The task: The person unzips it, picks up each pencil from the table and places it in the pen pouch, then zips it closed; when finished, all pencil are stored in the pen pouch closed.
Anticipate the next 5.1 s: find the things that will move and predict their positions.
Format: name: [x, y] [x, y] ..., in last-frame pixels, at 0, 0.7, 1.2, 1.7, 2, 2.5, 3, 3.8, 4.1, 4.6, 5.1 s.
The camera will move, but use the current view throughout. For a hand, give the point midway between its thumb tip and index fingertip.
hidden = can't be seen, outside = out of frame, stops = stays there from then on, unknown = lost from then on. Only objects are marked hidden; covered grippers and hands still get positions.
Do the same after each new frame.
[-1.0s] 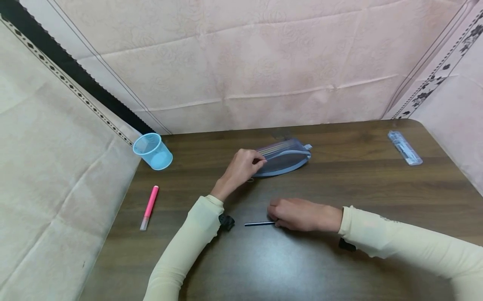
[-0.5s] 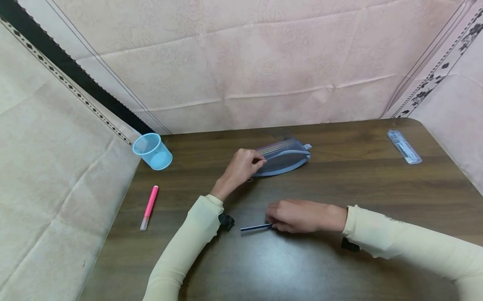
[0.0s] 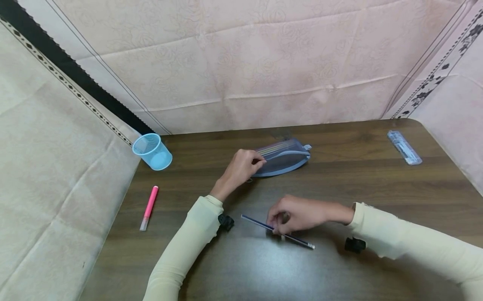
dark pencil with white end: [278, 232] [275, 190] [273, 167] hidden hidden hidden hidden hidden hidden hidden hidden
left hand: [264, 162] [263, 161] [264, 162] [265, 162] [266, 163] [265, 166] [248, 174] [251, 174] [251, 172] [251, 166] [249, 175]
right hand: [272, 231] [275, 183] [280, 162] [278, 156] [277, 156] [275, 173] [258, 187] [249, 188] [255, 183] [260, 164] [275, 166]

